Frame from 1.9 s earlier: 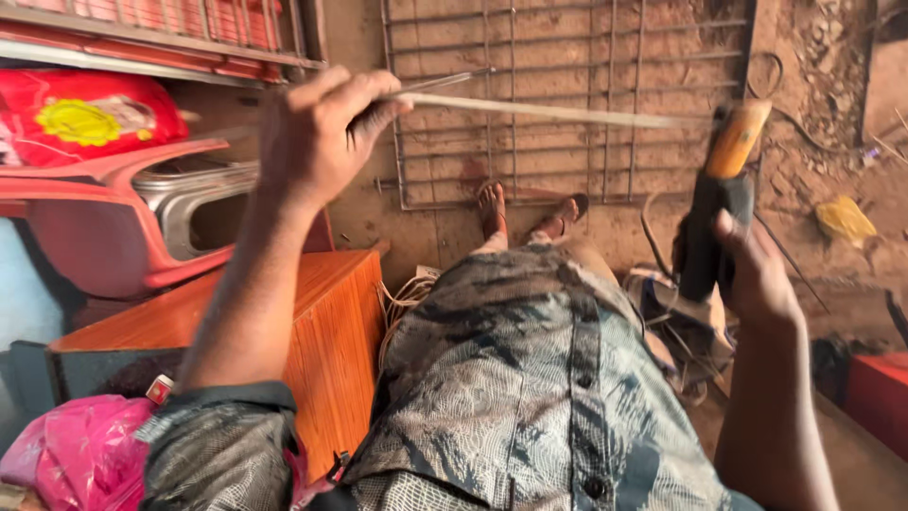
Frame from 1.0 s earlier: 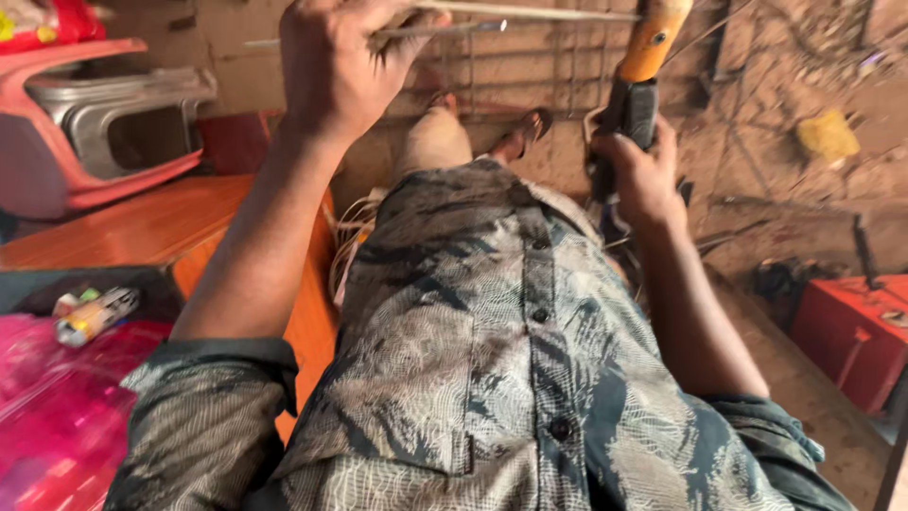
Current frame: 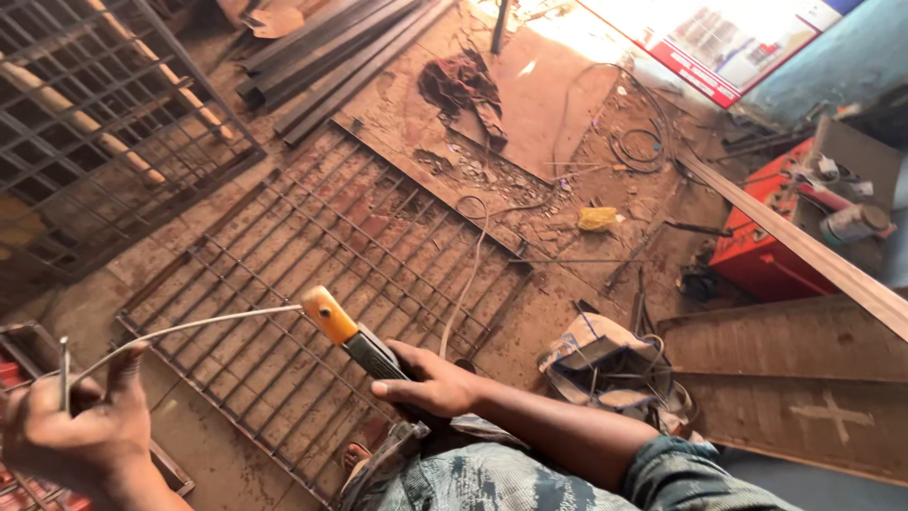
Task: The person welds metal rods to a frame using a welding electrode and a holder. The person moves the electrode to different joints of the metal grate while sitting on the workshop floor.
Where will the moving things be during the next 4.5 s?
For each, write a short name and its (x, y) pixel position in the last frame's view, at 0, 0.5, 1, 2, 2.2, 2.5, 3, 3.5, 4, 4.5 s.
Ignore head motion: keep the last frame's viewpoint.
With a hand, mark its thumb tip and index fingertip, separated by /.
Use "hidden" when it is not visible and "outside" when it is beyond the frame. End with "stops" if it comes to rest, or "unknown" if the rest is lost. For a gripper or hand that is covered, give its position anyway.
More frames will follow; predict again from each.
orange and black electrode holder: (363, 348) (470, 327) (482, 305) (377, 359) (394, 358) (404, 359) (359, 384) (363, 357) (345, 399) (346, 389)
bent welding electrode: (191, 325) (364, 276) (394, 269) (348, 337) (357, 331) (352, 329) (309, 349) (314, 330) (298, 371) (309, 364)
straight welding electrode: (65, 390) (243, 455) (361, 438) (255, 366) (243, 358) (303, 414) (353, 438) (334, 473) (334, 494) (331, 498)
left hand: (155, 361)/(109, 415) outside outside unknown
right hand: (380, 384)/(372, 364) (473, 339)/(482, 350) (483, 312)/(485, 321) (377, 378)/(382, 376) (392, 380)/(397, 376) (400, 383)/(409, 369) (372, 407)/(366, 370) (374, 381)/(368, 344) (359, 411)/(342, 381) (363, 415)/(345, 381)

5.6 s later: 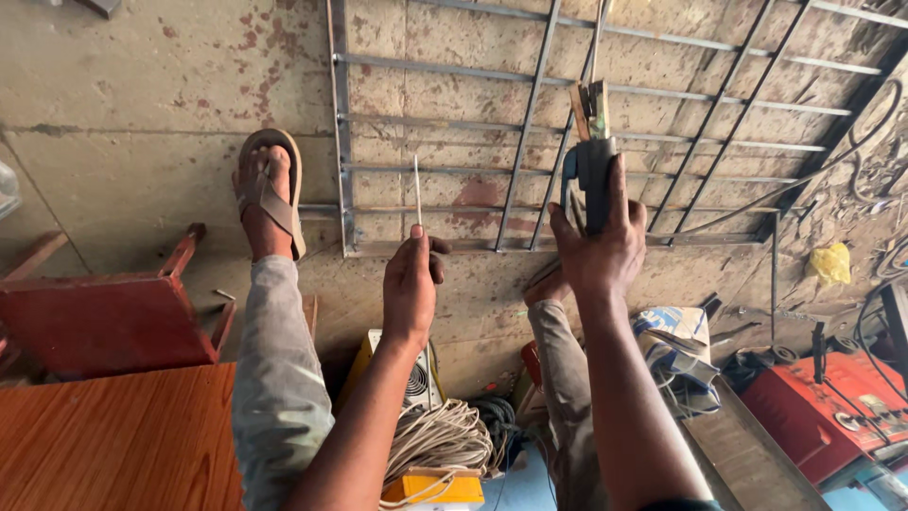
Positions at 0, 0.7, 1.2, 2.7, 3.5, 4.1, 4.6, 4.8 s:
orange and black electrode holder: (593, 156) (582, 176) (585, 177) (569, 163) (564, 159) (519, 166) stops
bent welding electrode: (597, 31) (583, 46) (589, 47) (575, 49) (572, 47) (515, 51) stops
left hand: (418, 232)/(445, 256) (416, 231)/(446, 252) (405, 229)/(439, 252) (400, 222)/(440, 247) stops
right hand: (554, 214)/(624, 156) (562, 233)/(607, 174) (587, 231)/(617, 184) (565, 215)/(596, 168) (563, 213)/(593, 164) (522, 219)/(544, 169) stops

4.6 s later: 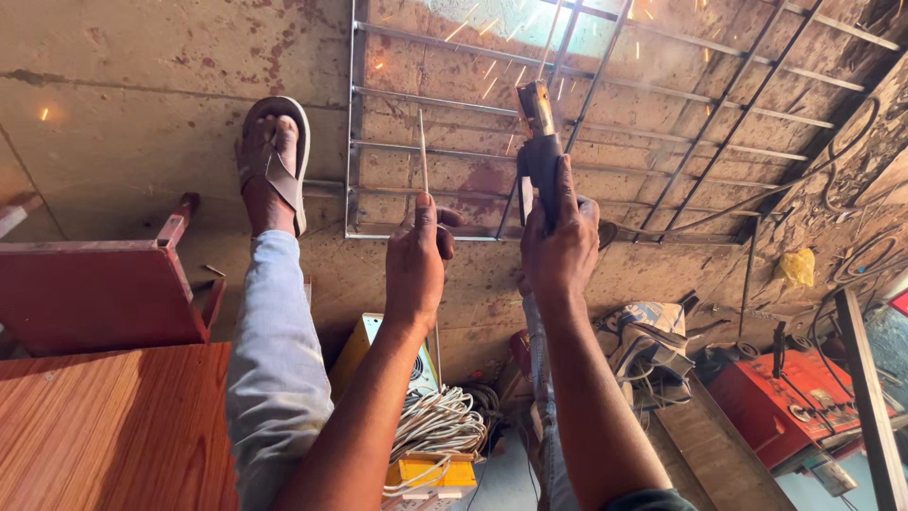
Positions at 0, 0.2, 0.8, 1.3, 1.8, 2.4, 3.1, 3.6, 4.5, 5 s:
orange and black electrode holder: (541, 150) (540, 150) (541, 149) (542, 154) (531, 195) (529, 194) (529, 193) (531, 193) (575, 182) (572, 181)
bent welding electrode: (549, 35) (549, 37) (549, 38) (551, 42) (539, 79) (539, 80) (538, 85) (539, 87) (589, 85) (587, 88)
right hand: (537, 204)/(569, 157) (538, 207)/(568, 157) (539, 204)/(571, 154) (540, 207)/(571, 162) (530, 250)/(557, 202) (529, 251)/(558, 201) (530, 250)/(560, 199) (532, 250)/(560, 200) (567, 236)/(603, 192) (564, 236)/(598, 191)

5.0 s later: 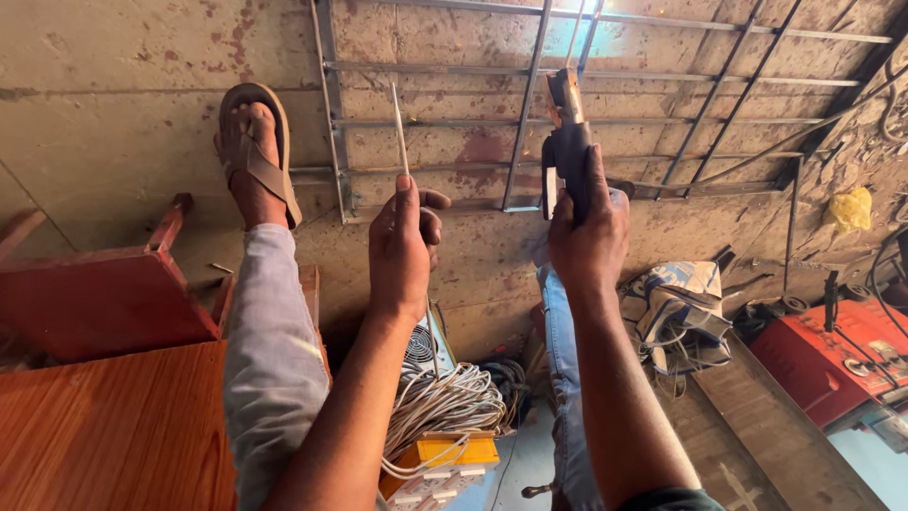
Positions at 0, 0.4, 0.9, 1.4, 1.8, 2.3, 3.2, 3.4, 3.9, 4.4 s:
orange and black electrode holder: (570, 139) (571, 140) (571, 143) (565, 218) (560, 208) (552, 205) (550, 201) (548, 199) (496, 208) (502, 199)
bent welding electrode: (577, 28) (575, 32) (579, 41) (571, 96) (569, 103) (564, 101) (562, 99) (562, 96) (501, 69) (504, 85)
straight welding electrode: (414, 227) (412, 226) (413, 228) (414, 237) (417, 237) (408, 233) (413, 231) (414, 220) (411, 192) (410, 192)
left hand: (403, 181)/(443, 210) (399, 180)/(440, 208) (399, 181)/(439, 209) (412, 188)/(434, 218) (416, 187)/(438, 218) (405, 183)/(432, 214) (410, 182)/(438, 213) (410, 177)/(440, 206) (398, 155)/(443, 188) (396, 152)/(444, 184)
right hand: (567, 202)/(599, 147) (568, 203)/(601, 147) (568, 204)/(601, 151) (567, 271)/(590, 224) (561, 262)/(585, 215) (554, 255)/(577, 212) (551, 254)/(574, 209) (549, 250)/(575, 205) (503, 259)/(519, 209) (504, 251)/(527, 203)

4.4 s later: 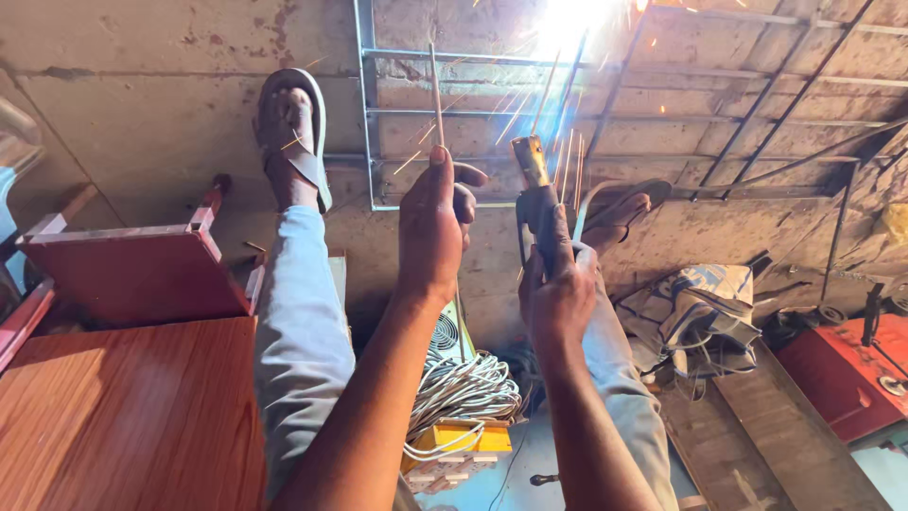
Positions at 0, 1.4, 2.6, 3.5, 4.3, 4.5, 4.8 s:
orange and black electrode holder: (536, 199) (607, 261) (624, 268) (629, 265) (662, 268) (660, 268) (653, 267)
bent welding electrode: (548, 82) (611, 139) (635, 180) (643, 185) (686, 187) (684, 187) (677, 182)
straight welding electrode: (447, 192) (442, 242) (375, 438) (382, 429) (391, 420) stops
left hand: (436, 152)/(481, 185) (456, 188)/(463, 219) (423, 404)/(380, 429) (430, 386)/(385, 413) (434, 386)/(397, 408) stops
right hand: (535, 252)/(562, 205) (603, 305)/(633, 269) (626, 292)/(620, 262) (631, 286)/(623, 257) (660, 290)/(659, 261) (660, 288)/(657, 261) (653, 288)/(649, 262)

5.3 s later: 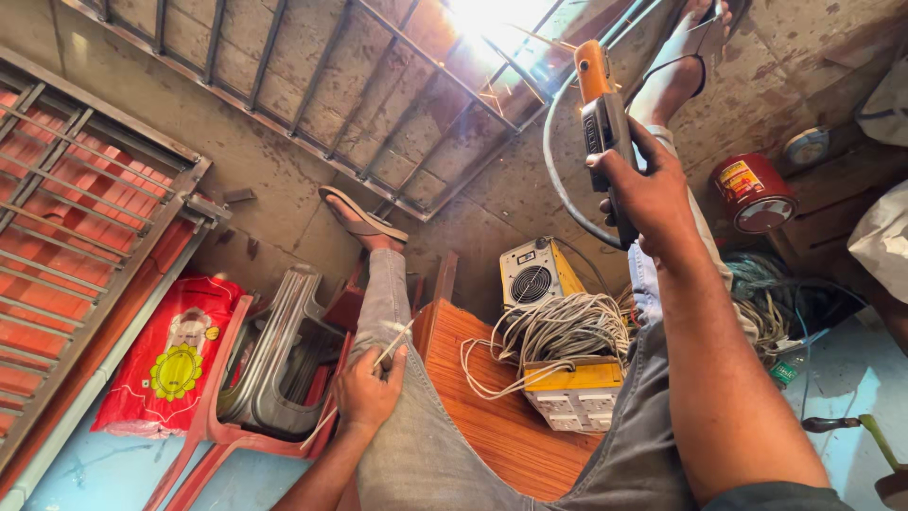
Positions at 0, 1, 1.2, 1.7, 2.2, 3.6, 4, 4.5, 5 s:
orange and black electrode holder: (606, 128) (647, 136) (633, 137) (638, 140) (641, 139) (593, 162) (591, 162) (604, 112) outside
bent welding electrode: (542, 37) (568, 51) (551, 57) (562, 63) (571, 65) (527, 101) (522, 101) (508, 41) outside
straight welding electrode: (362, 380) (363, 382) (365, 383) (364, 385) (363, 386) (362, 388) (361, 389) (345, 394) outside
left hand: (404, 350)/(384, 368) (404, 351)/(386, 372) (407, 353)/(387, 374) (407, 354)/(387, 375) (406, 355)/(386, 376) (406, 357)/(387, 376) (405, 357)/(387, 378) (370, 363)/(361, 378) (393, 490)/(417, 474)
right hand: (599, 161)/(618, 117) (640, 166)/(660, 124) (627, 167)/(645, 127) (634, 168)/(651, 129) (638, 168)/(654, 133) (592, 183)/(601, 153) (592, 183)/(601, 154) (607, 141)/(619, 97) outside

